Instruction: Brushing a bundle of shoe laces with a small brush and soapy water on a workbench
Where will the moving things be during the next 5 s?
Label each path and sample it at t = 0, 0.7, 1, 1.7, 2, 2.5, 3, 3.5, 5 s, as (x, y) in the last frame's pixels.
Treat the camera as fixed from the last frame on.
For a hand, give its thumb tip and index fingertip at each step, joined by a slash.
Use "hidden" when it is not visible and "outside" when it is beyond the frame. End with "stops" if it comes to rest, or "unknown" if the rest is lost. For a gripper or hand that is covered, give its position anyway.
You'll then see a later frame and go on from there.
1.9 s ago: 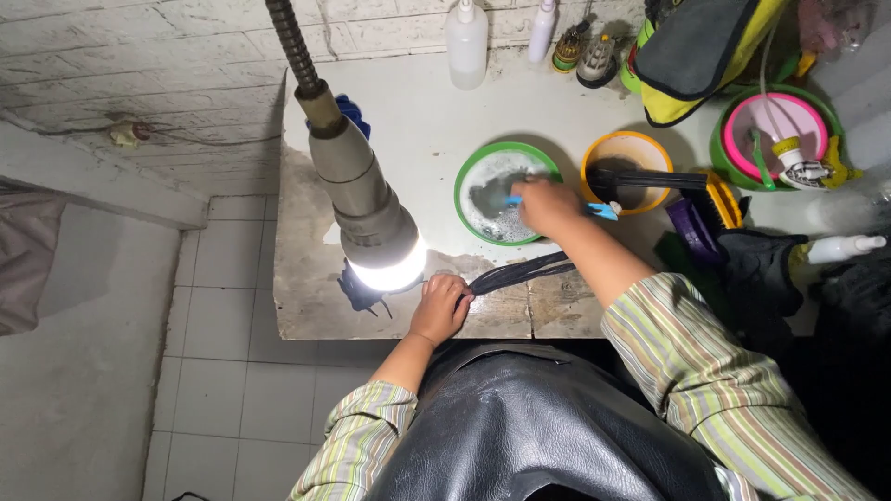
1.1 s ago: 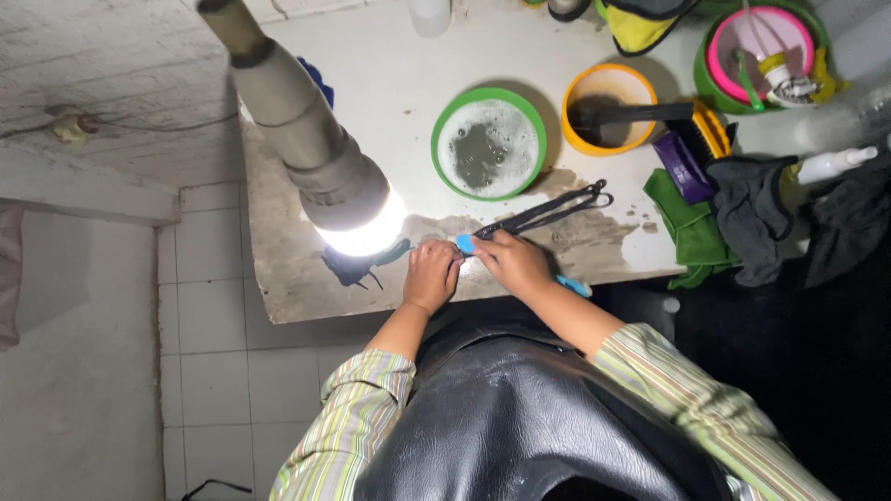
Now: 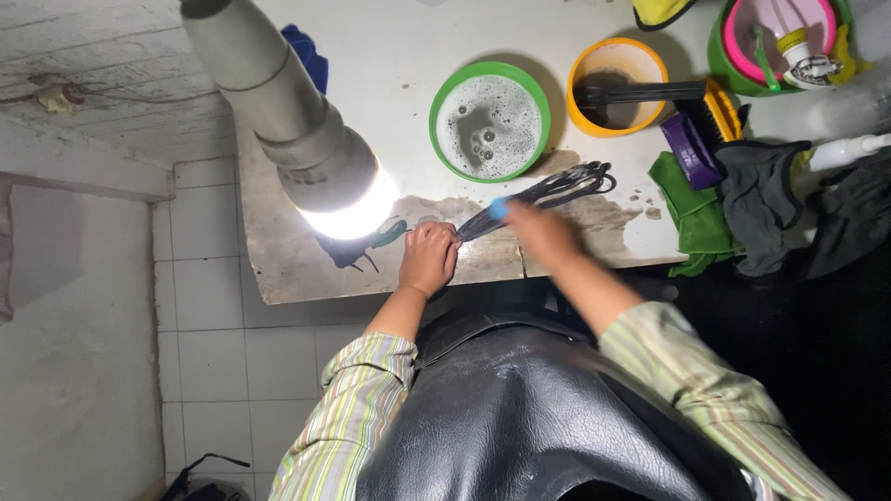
small blue brush: (498, 210) (557, 173) (558, 194) (527, 190) (558, 181) (562, 174) (582, 167) (577, 181) (587, 174)
long bundle of black shoelaces: (535, 196) (527, 201) (529, 203) (516, 206) (527, 202) stops
right hand: (517, 216)/(513, 204) (546, 192)/(550, 187) (564, 213)/(561, 195) (528, 202)/(530, 185) (568, 200)/(564, 180) (571, 192)/(569, 179) (588, 176)/(584, 161) (582, 194)/(579, 179) (589, 190)/(588, 175)

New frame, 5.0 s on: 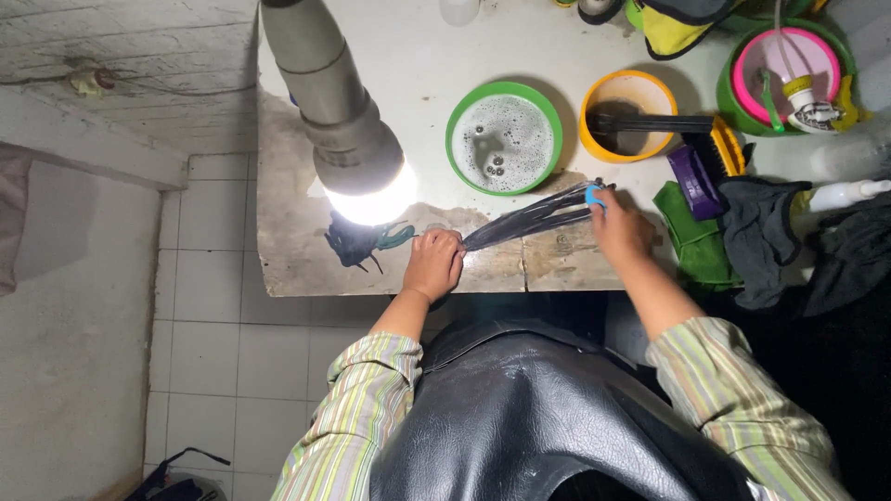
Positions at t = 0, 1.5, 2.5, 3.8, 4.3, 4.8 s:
small blue brush: (593, 195) (580, 192) (563, 197) (536, 211) (574, 188) (568, 196)
right hand: (594, 210)/(594, 196) (584, 201)/(586, 185) (566, 217)/(569, 199) (540, 226)/(538, 211) (565, 213)/(566, 192) (574, 218)/(575, 194)

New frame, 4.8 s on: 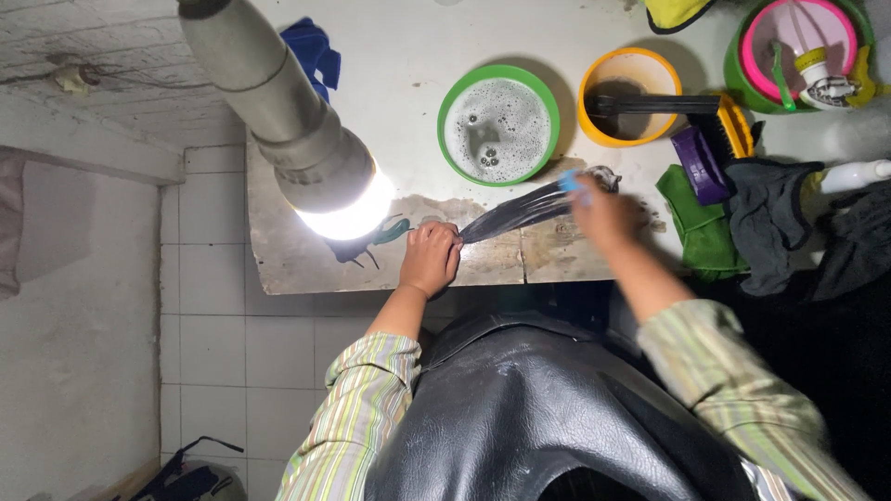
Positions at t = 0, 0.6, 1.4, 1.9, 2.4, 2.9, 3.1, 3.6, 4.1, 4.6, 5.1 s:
small blue brush: (569, 182) (578, 189) (540, 211) (550, 209) (535, 200) (548, 192) (531, 193) (529, 189) (516, 202) (521, 205) (570, 198)
left hand: (460, 246)/(454, 245) (462, 246)/(456, 244) (459, 248)/(454, 246) (460, 246)/(456, 244) (460, 246)/(455, 244) (461, 245)/(455, 243) (460, 245)/(455, 243) (459, 245)/(454, 242) (460, 246)/(454, 244) (460, 246)/(454, 244) (508, 247)/(504, 233)
right hand: (576, 205)/(577, 180) (578, 205)/(579, 188) (546, 225)/(549, 216) (561, 226)/(554, 210) (552, 223)/(544, 203) (560, 214)/(554, 187) (533, 210)/(537, 201) (529, 206)/(534, 189) (516, 215)/(523, 200) (525, 223)/(527, 206) (574, 210)/(570, 193)

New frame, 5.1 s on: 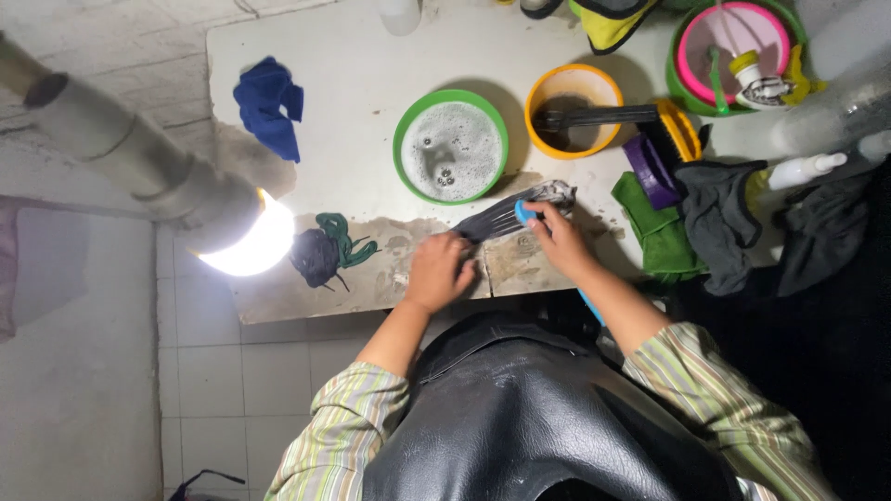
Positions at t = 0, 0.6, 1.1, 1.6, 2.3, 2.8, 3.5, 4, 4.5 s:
small blue brush: (525, 212) (583, 207) (580, 202) (512, 212) (513, 227) (534, 218) (517, 223) (546, 202) (544, 205)
long bundle of black shoelaces: (501, 218) (477, 227) (539, 191) (477, 210) (460, 229) (485, 243) (490, 240) (497, 237) (498, 236)
left hand: (470, 263)/(465, 249) (555, 220)/(547, 191) (553, 198)/(554, 185) (488, 236)/(486, 209) (435, 249)/(435, 233) (442, 281)/(438, 259) (431, 277)/(426, 274) stops
right hand: (529, 222)/(524, 207) (595, 218)/(587, 201) (568, 218)/(586, 181) (492, 224)/(505, 184) (485, 242)/(499, 222) (539, 242)/(542, 196) (530, 241)/(514, 215) (557, 220)/(546, 192) (551, 220)/(546, 195)

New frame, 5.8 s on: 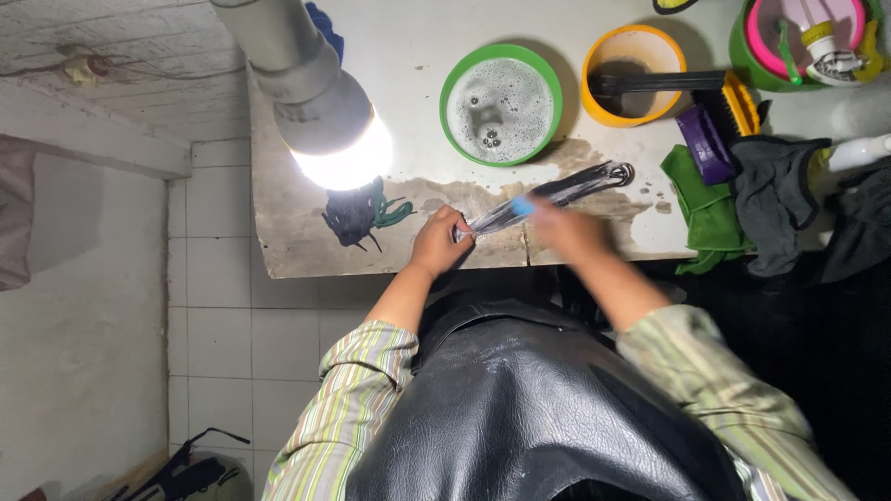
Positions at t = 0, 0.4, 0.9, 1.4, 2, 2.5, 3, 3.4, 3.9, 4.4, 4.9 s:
small blue brush: (522, 206) (485, 229) (482, 220) (488, 222) (570, 182) (557, 196) (586, 177) (504, 211) (518, 206) (535, 202) (560, 194)
right hand: (538, 226)/(528, 205) (502, 243)/(487, 223) (496, 233)/(484, 214) (502, 237)/(491, 217) (578, 205)/(576, 172) (570, 218)/(561, 189) (597, 198)/(594, 167) (533, 216)/(524, 194) (536, 228)/(525, 201) (551, 223)/(541, 195) (571, 217)/(565, 187)

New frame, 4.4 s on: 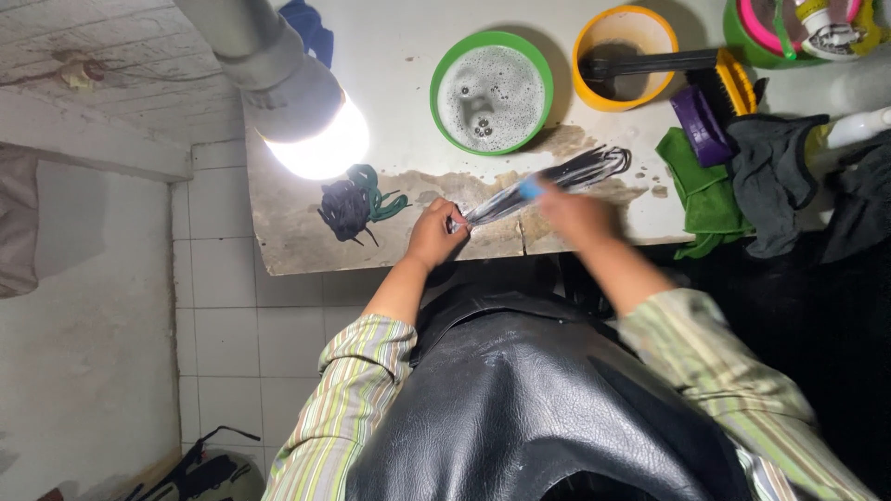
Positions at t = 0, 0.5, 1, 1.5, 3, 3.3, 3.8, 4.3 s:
small blue brush: (530, 189) (556, 180) (561, 166) (578, 162) (616, 156) (492, 204) (494, 208) (510, 195)
right hand: (547, 210)/(537, 182) (568, 203)/(561, 173) (571, 195)/(562, 160) (584, 185)/(579, 155) (620, 173)/(617, 145) (509, 224)/(494, 198) (515, 223)/(505, 209) (530, 210)/(515, 187)

